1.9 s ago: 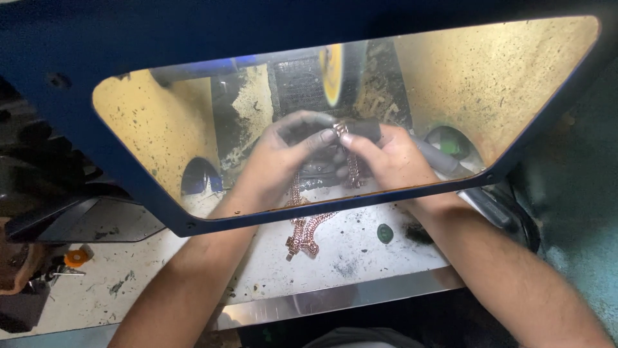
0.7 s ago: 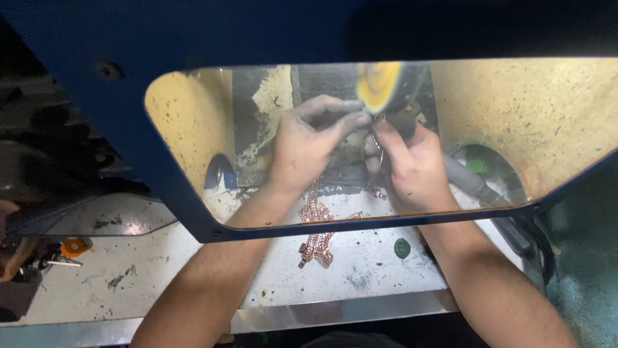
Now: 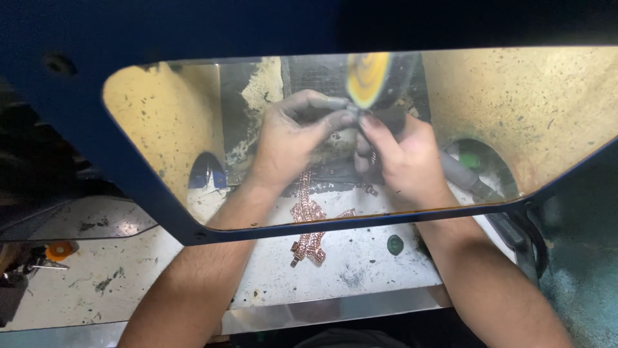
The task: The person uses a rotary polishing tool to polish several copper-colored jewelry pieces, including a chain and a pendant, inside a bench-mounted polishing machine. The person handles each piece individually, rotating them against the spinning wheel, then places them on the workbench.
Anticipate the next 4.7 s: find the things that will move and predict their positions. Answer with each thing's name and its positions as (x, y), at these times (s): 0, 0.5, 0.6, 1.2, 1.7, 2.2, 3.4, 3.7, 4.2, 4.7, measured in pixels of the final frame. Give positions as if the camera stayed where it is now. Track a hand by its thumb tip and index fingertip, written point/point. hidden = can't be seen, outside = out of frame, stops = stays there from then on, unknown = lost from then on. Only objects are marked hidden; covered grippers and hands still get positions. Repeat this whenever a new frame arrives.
copper chain bracelet with clasp: (372, 153) (372, 154) (375, 152) (368, 158) (368, 154) (366, 161) (379, 143) (376, 133) (374, 126) (366, 151)
dark tapered support mandrel: (387, 119) (390, 120) (394, 123) (388, 124) (390, 122) (386, 120) (400, 146) (397, 138) (392, 131) (388, 149)
left hand: (361, 117)/(351, 105) (363, 114)/(354, 100) (370, 122)/(359, 108) (362, 118)/(353, 107) (364, 120)/(356, 106) (356, 118)/(350, 106) (363, 158)/(355, 137) (364, 146)/(355, 127) (366, 138)/(353, 119) (364, 159)/(374, 128)
right hand: (357, 120)/(350, 137) (363, 113)/(356, 142) (368, 117)/(362, 152) (363, 115)/(357, 144) (369, 120)/(362, 149) (363, 117)/(357, 139) (368, 149)/(365, 178) (365, 143)/(358, 166) (362, 131)/(357, 162) (357, 162)/(350, 164)

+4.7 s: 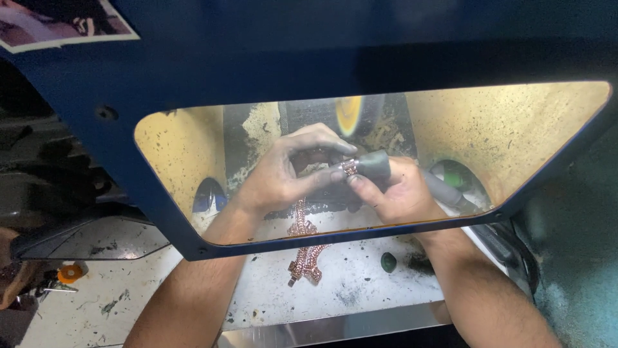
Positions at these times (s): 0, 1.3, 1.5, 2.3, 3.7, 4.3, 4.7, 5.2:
copper chain bracelet with clasp: (350, 169) (363, 165) (365, 176) (360, 176) (355, 177) (361, 170) (359, 163) (359, 165)
dark tapered support mandrel: (369, 166) (379, 146) (380, 146) (378, 147) (376, 147) (382, 165) (382, 160) (383, 144)
left hand: (347, 175)/(354, 148) (355, 149)/(346, 134) (354, 146)/(346, 133) (345, 148)/(340, 132) (350, 144)/(344, 133) (355, 183)/(348, 158) (354, 173)/(349, 150) (357, 143)/(352, 134)
right hand: (344, 179)/(338, 181) (355, 144)/(349, 162) (354, 145)/(349, 165) (350, 153)/(347, 155) (355, 141)/(351, 161) (349, 178)/(343, 177) (350, 170)/(343, 173) (356, 142)/(353, 169)

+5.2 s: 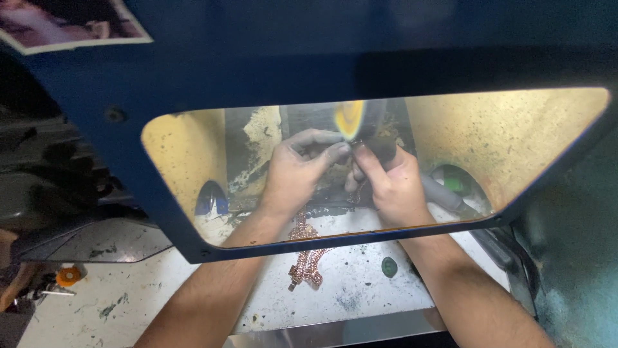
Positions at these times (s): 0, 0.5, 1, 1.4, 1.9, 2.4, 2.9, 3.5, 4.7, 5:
copper chain bracelet with clasp: (354, 169) (362, 172) (364, 177) (366, 172) (363, 174) (374, 172) (368, 173) (387, 177) (339, 184) (349, 188)
dark tapered support mandrel: (378, 149) (378, 149) (382, 147) (386, 167) (386, 168) (395, 165) (387, 153) (402, 157) (359, 168) (367, 171)
left hand: (352, 147)/(348, 138) (352, 144)/(350, 135) (356, 142)/(350, 134) (362, 182)/(354, 162) (358, 186)/(350, 164) (375, 212)/(375, 184) (357, 155)/(354, 146) (354, 209)/(359, 175) (348, 196)/(345, 171) (340, 189)/(339, 172)
right hand: (352, 147)/(348, 173) (355, 145)/(351, 173) (358, 143)/(354, 169) (358, 177)/(358, 180) (361, 181)/(352, 179) (373, 181)/(368, 175) (358, 155)/(347, 162) (388, 168)/(374, 159) (334, 188)/(340, 160) (340, 202)/(343, 173)

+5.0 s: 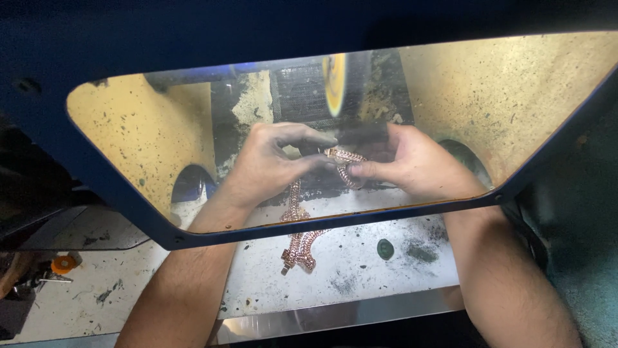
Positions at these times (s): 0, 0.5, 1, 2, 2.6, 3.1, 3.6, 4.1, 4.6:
copper chain bracelet with clasp: (345, 162) (350, 167) (383, 156) (376, 165) (361, 166) (340, 143) (354, 133) (351, 139) (349, 148)
dark tapered support mandrel: (363, 143) (373, 140) (392, 123) (391, 128) (379, 137) (360, 141) (373, 133) (368, 124) (367, 125)
green polishing compound lump: (385, 249) (385, 249) (371, 204) (348, 132) hidden hidden hidden (377, 202) (377, 202)
left hand: (335, 164)/(333, 146) (337, 173)/(333, 166) (388, 229)/(387, 217) (343, 132)/(305, 130) (341, 155)/(327, 153) (342, 128)/(343, 122) (355, 130)/(349, 114) (341, 115)/(341, 108) (336, 114)/(339, 109)
right hand: (334, 177)/(339, 147) (352, 148)/(343, 157) (371, 127)/(360, 132) (369, 131)/(355, 137) (356, 142)/(345, 147) (336, 146)/(332, 163) (349, 129)/(337, 150) (351, 121)/(337, 140) (346, 123)/(333, 136)

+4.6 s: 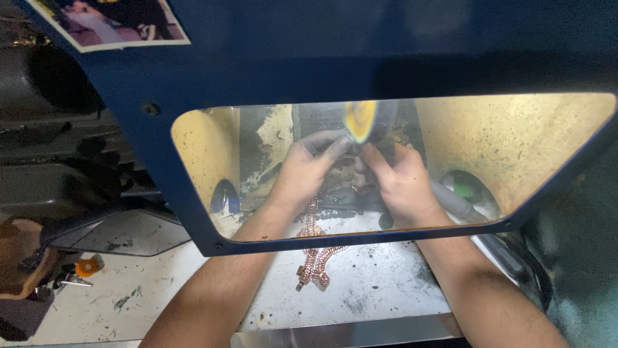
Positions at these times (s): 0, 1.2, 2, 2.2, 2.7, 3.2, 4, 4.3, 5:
copper chain bracelet with clasp: (363, 169) (362, 161) (361, 155) (358, 168) hidden hidden (366, 283) (403, 260) (403, 262)
dark tapered support mandrel: (380, 150) (380, 148) (379, 151) (377, 150) (381, 211) (383, 210) (381, 272) (416, 265) (416, 266)
left hand: (354, 138)/(356, 134) (351, 144)/(354, 137) (352, 153)/(354, 146) (348, 147)/(350, 141) (356, 223)/(363, 215) (359, 223)/(361, 220) (364, 184)/(360, 182) (363, 175)/(357, 171) (370, 192)/(362, 190)
right hand: (361, 146)/(348, 158) (363, 146)/(359, 165) (355, 159)/(356, 182) (358, 146)/(351, 172) (385, 229)/(373, 237) (388, 236)/(374, 240) (374, 293)/(363, 287) (405, 270)/(396, 260) (404, 270)/(396, 261)

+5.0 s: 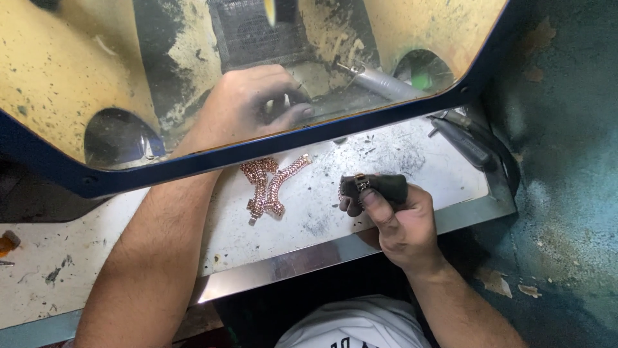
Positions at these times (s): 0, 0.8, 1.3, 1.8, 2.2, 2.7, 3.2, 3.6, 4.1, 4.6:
copper chain bracelet with clasp: (362, 186) (360, 191) (367, 190) (389, 211) (413, 222) (408, 218) (398, 220) (386, 226) (441, 148) (414, 162)
dark tapered support mandrel: (378, 188) (378, 192) (384, 192) (406, 211) (427, 218) (424, 215) (413, 217) (402, 223) (455, 154) (433, 165)
left hand: (312, 110)/(302, 108) (321, 142)/(321, 129) (270, 66)/(271, 64) (274, 68)/(272, 67) (277, 70)/(274, 69) (281, 73)/(277, 70) (281, 74)/(277, 70) (281, 73)/(277, 70) (343, 131)/(350, 112) (306, 57)/(292, 47)
right hand: (364, 194)/(355, 187) (364, 200)/(361, 190) (370, 197)/(368, 190) (391, 223)/(369, 218) (413, 244)/(377, 233) (406, 242)/(384, 225) (396, 244)/(372, 239) (389, 248)/(372, 243) (444, 154)/(429, 166) (409, 167)/(398, 188)

